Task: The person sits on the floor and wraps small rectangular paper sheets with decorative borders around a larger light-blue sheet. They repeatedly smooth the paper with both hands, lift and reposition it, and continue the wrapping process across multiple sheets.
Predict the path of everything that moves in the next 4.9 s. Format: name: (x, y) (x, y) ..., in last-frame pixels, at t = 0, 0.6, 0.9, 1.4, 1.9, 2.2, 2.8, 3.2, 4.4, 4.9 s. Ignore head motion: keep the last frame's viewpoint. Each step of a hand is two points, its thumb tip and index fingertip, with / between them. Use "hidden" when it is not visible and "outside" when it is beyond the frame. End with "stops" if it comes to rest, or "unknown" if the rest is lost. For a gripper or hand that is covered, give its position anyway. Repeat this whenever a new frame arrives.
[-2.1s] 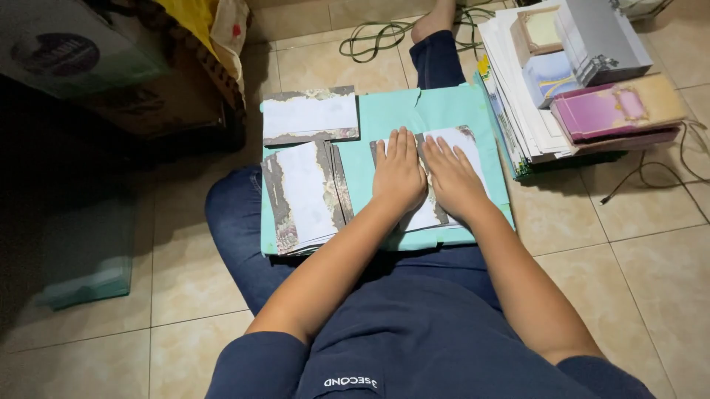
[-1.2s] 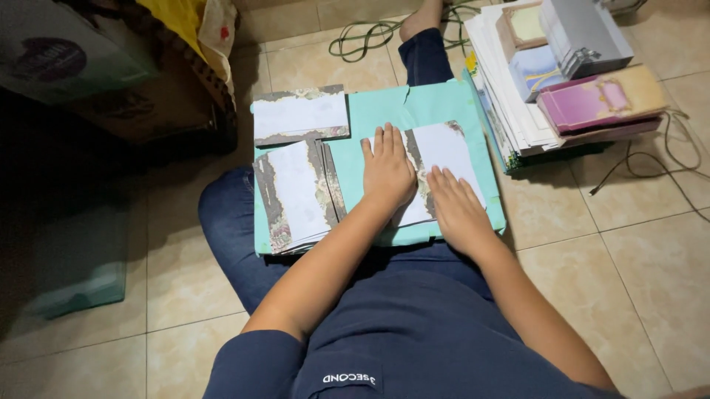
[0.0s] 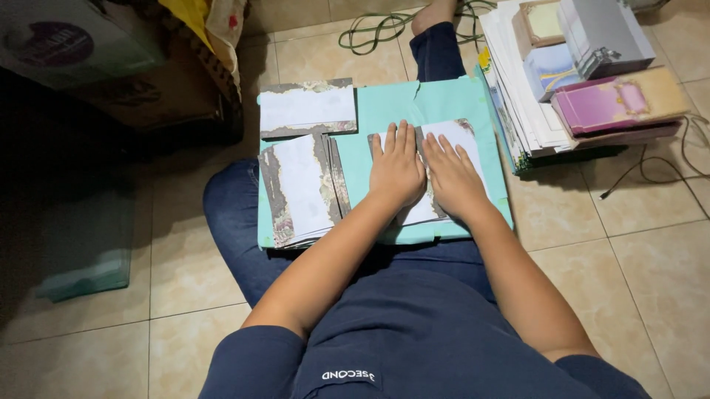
left hand: (416, 156)/(411, 129) (415, 157)/(408, 129) (415, 153)/(406, 126) (424, 147)/(421, 124) (427, 164)/(423, 137) (427, 148)/(422, 122) (423, 156)/(414, 126) (422, 150)/(413, 123) (429, 172)/(423, 142) (426, 150)/(420, 122)
right hand: (433, 169)/(423, 143) (429, 159)/(420, 133) (445, 203)/(433, 177) (440, 186)/(430, 159) (433, 167)/(427, 142) (446, 208)/(433, 180) (441, 176)/(425, 149) (438, 156)/(425, 131) (438, 177)/(429, 152) (444, 189)/(436, 164)

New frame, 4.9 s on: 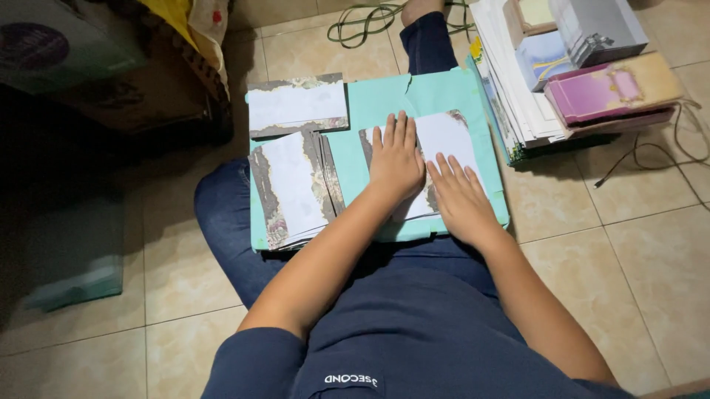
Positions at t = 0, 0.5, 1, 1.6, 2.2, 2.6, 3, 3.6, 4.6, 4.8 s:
left hand: (417, 150)/(411, 121) (419, 160)/(411, 129) (417, 175)/(410, 143) (417, 177)/(408, 145) (415, 153)/(402, 123) (413, 153)/(406, 123) (417, 172)/(412, 142) (416, 158)/(406, 130) (422, 236)/(426, 187) (435, 211)/(436, 173)
right hand: (437, 190)/(428, 164) (427, 160)/(418, 135) (420, 147)/(410, 125) (422, 159)/(412, 134) (432, 189)/(422, 163) (422, 155)/(414, 132) (424, 167)/(415, 143) (428, 180)/(418, 155) (440, 171)/(434, 154) (452, 170)/(436, 157)

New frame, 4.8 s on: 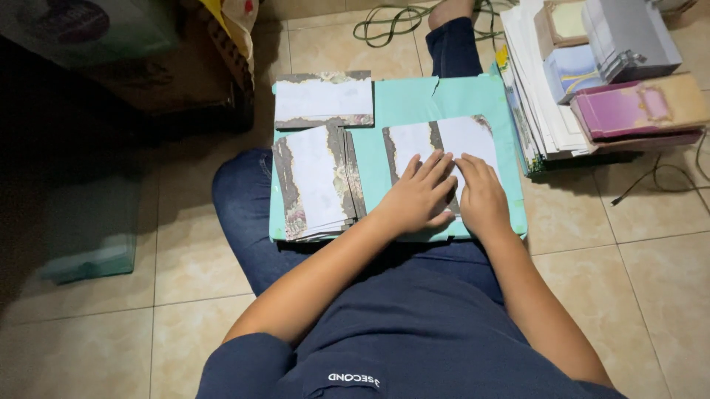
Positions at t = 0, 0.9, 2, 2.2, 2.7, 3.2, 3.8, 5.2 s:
white card with gray floral border: (419, 171) (313, 179) (305, 167) stops
white card with gray floral border: hidden (441, 165) (434, 168) (433, 168) (421, 166) (421, 166) (413, 169) (410, 163)
left hand: (452, 216)/(455, 178) (343, 216)/(358, 194) (433, 174)/(416, 140) (434, 182)/(430, 157) (444, 177)/(441, 162) (417, 163)/(400, 124) (430, 160)/(429, 132) (431, 147)/(426, 119)
right hand: (471, 176)/(456, 162) (460, 176)/(454, 159) (476, 177)/(493, 165) (470, 179)/(494, 169) (476, 165)/(451, 163) (445, 181)/(440, 160) (450, 186)/(437, 157) (439, 146)/(434, 120)

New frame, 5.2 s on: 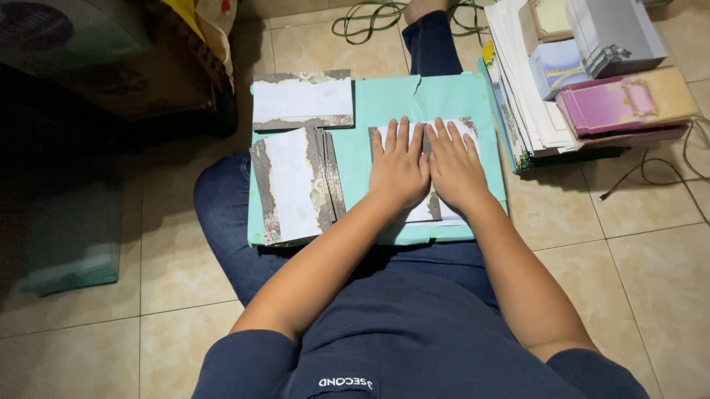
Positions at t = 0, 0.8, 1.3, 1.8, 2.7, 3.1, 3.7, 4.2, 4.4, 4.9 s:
white card with gray floral border: (404, 173) (404, 175) (403, 175) (406, 172) (404, 172) (407, 172) (409, 173) (411, 170) (404, 184) (330, 178)
left hand: (425, 157)/(419, 127) (430, 156)/(429, 130) (430, 182)/(428, 148) (427, 174)/(425, 141) (424, 161)/(425, 130) (429, 172)/(424, 140) (436, 169)/(432, 138) (443, 194)/(446, 158) (443, 240)/(440, 177) (366, 229)/(389, 201)
right hand: (433, 155)/(428, 128) (437, 192)/(434, 164) (435, 166)/(431, 139) (436, 180)/(432, 150) (434, 171)/(427, 145) (435, 177)/(431, 149) (445, 194)/(440, 164) (458, 145)/(445, 120) (463, 142)/(448, 125) (453, 143)/(449, 126)

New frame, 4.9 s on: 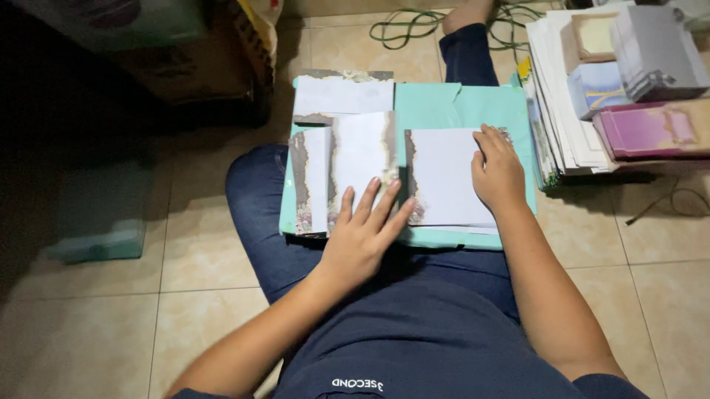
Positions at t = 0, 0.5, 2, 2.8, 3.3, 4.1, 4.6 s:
white card with gray floral border: (365, 172) (319, 172) stops
white card with gray floral border: (458, 177) (454, 179) (464, 178) (444, 177) (429, 181) (421, 180) (422, 185)
stack of unfolded bordered sheets: (458, 180) (454, 183) (466, 173) (444, 179) stops
left hand: (388, 228)/(414, 202) (413, 223)/(419, 193) (412, 180)/(411, 165) (452, 190)/(453, 159) (451, 171)/(445, 159) (437, 175)/(436, 136) (442, 167)/(443, 135)
right hand: (478, 153)/(475, 135) (497, 153)/(493, 143) (508, 192)/(516, 169) (483, 178)/(495, 162) (475, 186)/(458, 175) (452, 196)/(444, 171) (458, 198)/(446, 167)

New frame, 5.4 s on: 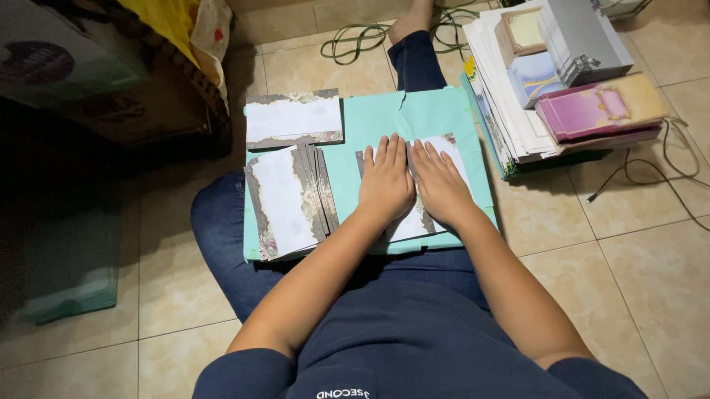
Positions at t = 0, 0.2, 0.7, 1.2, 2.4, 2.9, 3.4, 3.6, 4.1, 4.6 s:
left hand: (405, 169)/(402, 143) (405, 169)/(401, 141) (405, 170)/(402, 142) (407, 169)/(401, 143) (408, 167)/(401, 141) (405, 169)/(400, 141) (404, 169)/(399, 144) (404, 167)/(397, 141) (412, 171)/(410, 145) (414, 182)/(411, 156)
right hand: (419, 173)/(410, 150) (427, 207)/(413, 181) (418, 173)/(409, 147) (420, 178)/(411, 151) (431, 217)/(414, 191) (431, 207)/(416, 180) (417, 169)/(409, 144) (428, 205)/(419, 179) (419, 177)/(414, 152) (425, 202)/(419, 175)

